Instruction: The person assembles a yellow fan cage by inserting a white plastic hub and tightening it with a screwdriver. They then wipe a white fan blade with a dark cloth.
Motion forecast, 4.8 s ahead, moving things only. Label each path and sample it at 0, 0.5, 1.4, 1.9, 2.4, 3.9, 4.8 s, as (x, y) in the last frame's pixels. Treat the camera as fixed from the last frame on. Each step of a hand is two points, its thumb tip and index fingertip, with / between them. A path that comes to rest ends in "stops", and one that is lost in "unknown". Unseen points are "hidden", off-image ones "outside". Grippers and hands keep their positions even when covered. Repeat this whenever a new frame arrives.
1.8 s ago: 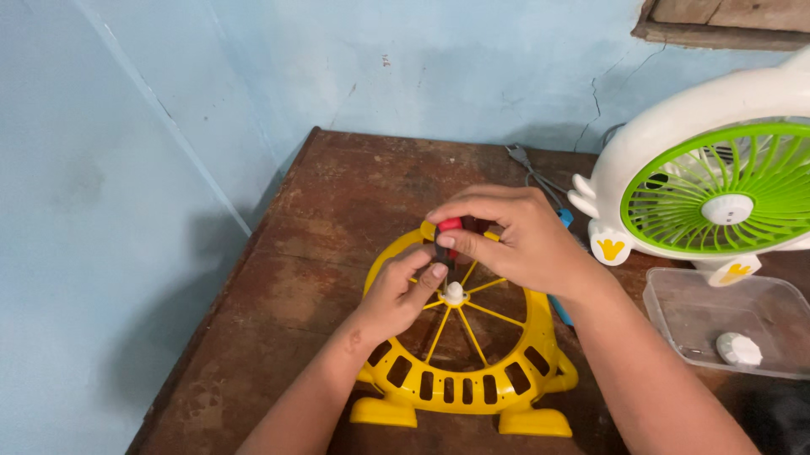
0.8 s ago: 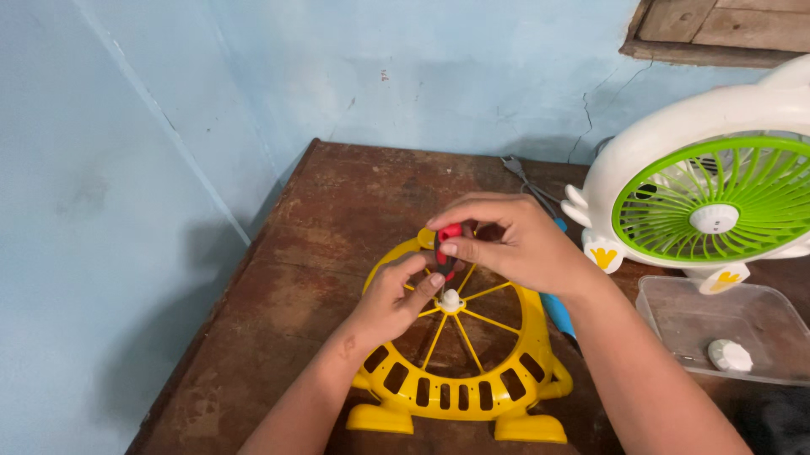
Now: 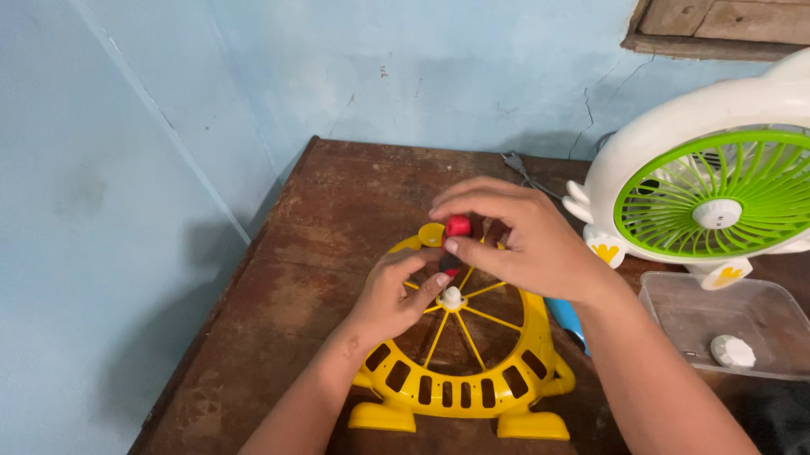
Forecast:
left hand: (446, 277)/(446, 257) (460, 282)/(449, 263) (464, 281)/(453, 250) (452, 273)/(445, 244) (446, 271)/(459, 257) (461, 273)/(448, 240) (457, 278)/(447, 250)
right hand: (456, 246)/(442, 217) (446, 222)/(481, 232) (446, 253)/(454, 220) (414, 229)/(459, 243) (454, 237)/(434, 222) (432, 239)/(448, 223) (431, 236)/(480, 227)

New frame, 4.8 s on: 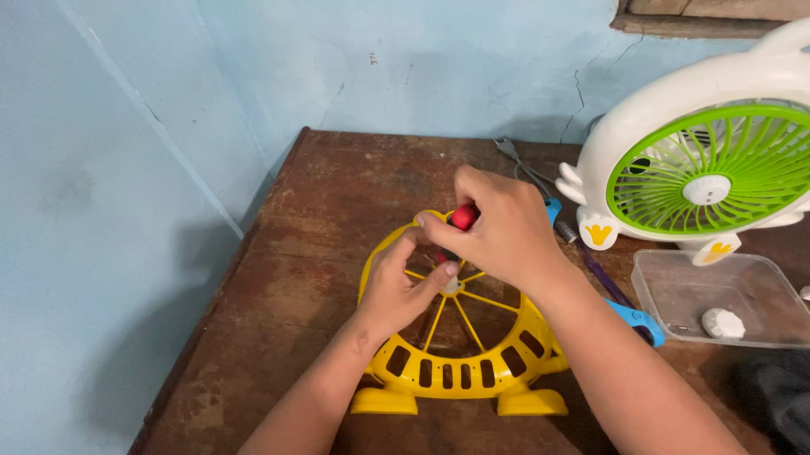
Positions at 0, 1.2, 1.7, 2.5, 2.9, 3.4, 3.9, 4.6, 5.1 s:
red and black screwdriver: (456, 238) (441, 238) (454, 240) (444, 243) (460, 245) (550, 278) (588, 336) (620, 371) (620, 371)
dark grey and yellow cloth: (775, 397) (775, 397) (775, 397) (775, 397) (775, 397) (775, 397) (775, 397) outside outside
left hand: (452, 264)/(441, 237) (439, 257)/(429, 219) (448, 265)/(436, 231) (447, 270)/(447, 242) (448, 268)/(450, 245) (456, 285)/(464, 256) (509, 358)/(520, 349) outside outside
right hand: (425, 222)/(474, 211) (449, 220)/(432, 200) (431, 224)/(465, 217) (439, 246)/(439, 201) (451, 239)/(459, 220) (565, 302)/(586, 276) (594, 371)/(605, 349) outside outside

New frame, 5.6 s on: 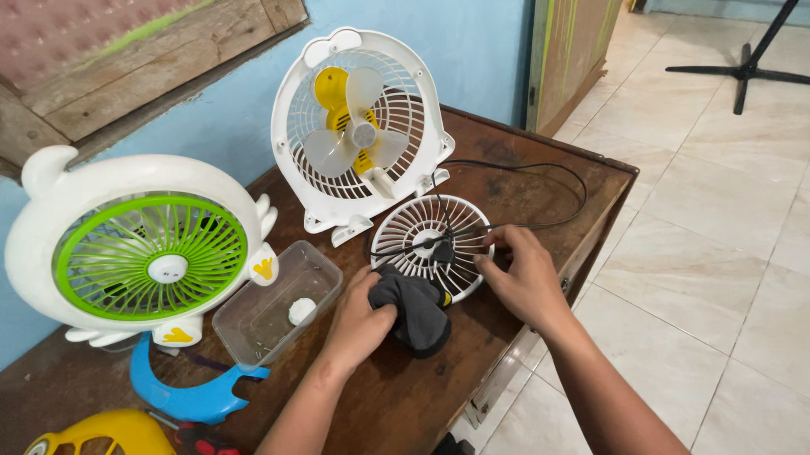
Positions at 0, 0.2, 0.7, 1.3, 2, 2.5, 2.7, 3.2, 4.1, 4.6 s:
dark grey and yellow cloth: (411, 307) (410, 314) (407, 338) outside outside outside outside outside outside outside
round white fan grille: (432, 246) (443, 254) (504, 306) (346, 326) (131, 402) (118, 396) (106, 397) (104, 395) (139, 365) (139, 363)
left hand: (387, 305)/(388, 279) (383, 312)/(392, 285) (377, 327)/(385, 288) (258, 415)/(243, 377) outside outside outside outside outside outside
right hand: (480, 257)/(489, 242) (491, 253)/(501, 236) (543, 247)/(530, 235) (379, 293)/(372, 240) (106, 444)/(98, 388) (105, 441)/(97, 384) (104, 445)/(89, 390) (108, 446)/(95, 395) (149, 423)/(141, 386) (149, 409)/(147, 365)

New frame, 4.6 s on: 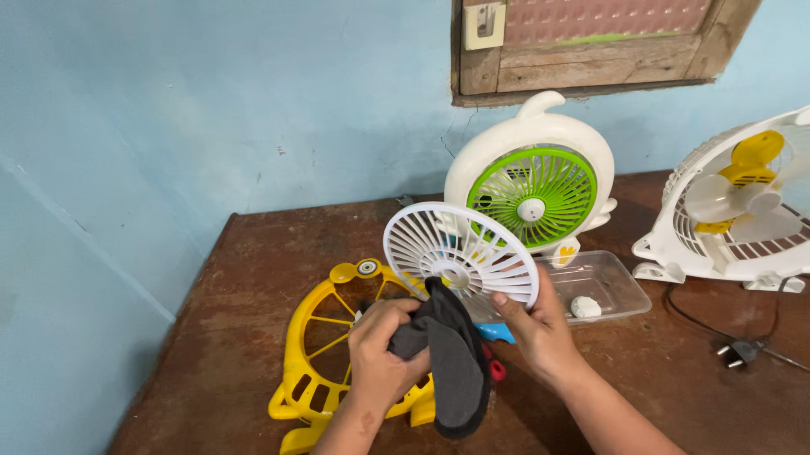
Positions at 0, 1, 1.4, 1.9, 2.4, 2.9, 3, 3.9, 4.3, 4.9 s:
dark grey and yellow cloth: (445, 351) (369, 300) (364, 298) (364, 300) (367, 298) (422, 313) (423, 318) (372, 287) (369, 288) (399, 288)
round white fan grille: (459, 262) (427, 298) (427, 297) (428, 299) (439, 292) (450, 289) (456, 290) (450, 294) (450, 296) (482, 280)
left hand: (434, 335)/(408, 321) (364, 284)/(349, 282) (349, 277)/(334, 274) (353, 279)/(345, 279) (351, 285)/(321, 258) (413, 311)/(401, 289) (420, 329)/(438, 309) (386, 293)/(382, 280) (390, 303)/(383, 277) (404, 300)/(401, 290)
right hand: (499, 296)/(504, 266) (459, 324)/(455, 291) (455, 333)/(451, 300) (457, 332)/(452, 304) (476, 316)/(472, 285) (482, 297)/(478, 272) (492, 293)/(487, 268) (477, 311)/(474, 289) (476, 321)/(472, 298) (517, 299)/(517, 272)

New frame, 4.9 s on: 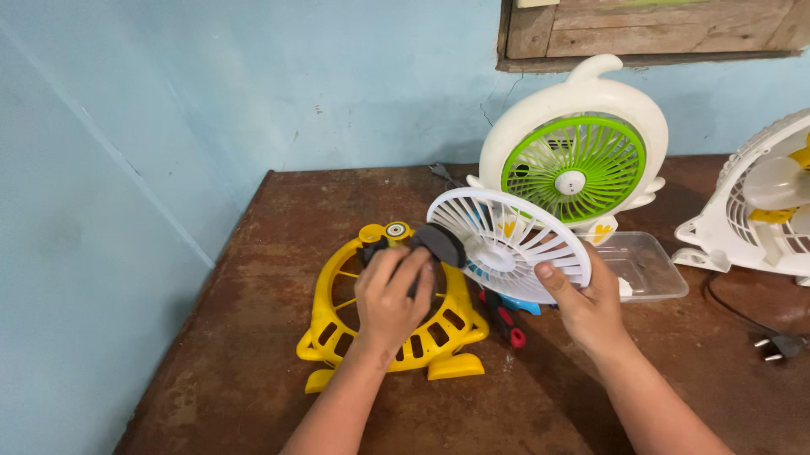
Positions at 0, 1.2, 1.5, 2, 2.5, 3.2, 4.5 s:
dark grey and yellow cloth: (424, 248) (434, 269) (440, 252) (510, 265) (532, 254) (477, 259) (478, 251)
round white fan grille: (508, 246) (492, 247) (492, 252) (460, 278) (465, 284) (442, 269) (421, 264)
left hand: (427, 260)/(425, 250) (434, 273)/(437, 251) (441, 267)/(418, 243) (474, 298)/(479, 264) (420, 255)/(425, 238) (411, 262)/(420, 245) (399, 256)/(405, 234)
right hand: (542, 267)/(545, 241) (528, 256)/(531, 229) (527, 257)/(565, 221) (498, 286)/(500, 260) (531, 263)/(522, 249) (458, 269)/(464, 222) (484, 262)/(477, 218)

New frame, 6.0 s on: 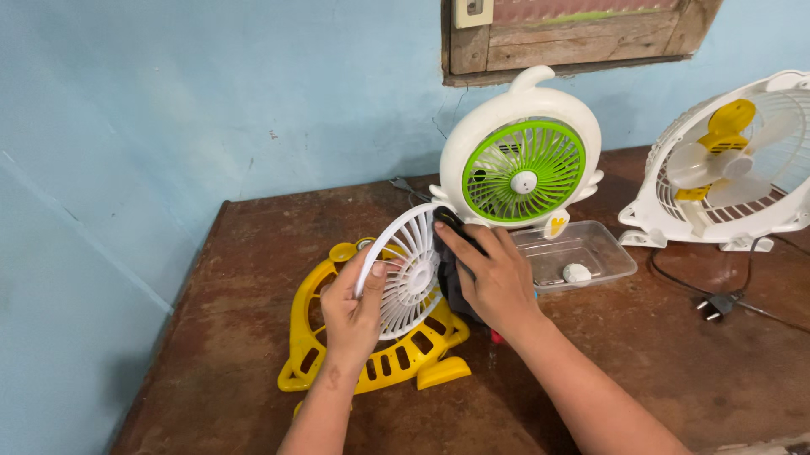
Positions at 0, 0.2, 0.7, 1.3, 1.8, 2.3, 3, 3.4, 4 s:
dark grey and yellow cloth: (456, 265) (464, 259) (452, 275) (459, 274) (462, 284) (445, 276) (448, 278) stops
round white fan grille: (405, 270) (411, 273) (406, 266) (410, 261) (408, 269) (394, 261) stops
left hand: (382, 266)/(385, 242) (388, 271)/(392, 248) (375, 269)/(376, 244) (384, 272)/(380, 248) (377, 272)/(374, 248) (353, 268)/(351, 244) (344, 265)/(348, 244) (348, 266)/(353, 246) (349, 270)/(346, 248)
right hand: (460, 263)/(438, 225) (473, 254)/(450, 220) (456, 272)/(437, 240) (459, 270)/(443, 231) (463, 271)/(451, 232) (449, 278)/(433, 234) (461, 273)/(436, 244) (461, 268)/(442, 238) (461, 274)/(435, 242)

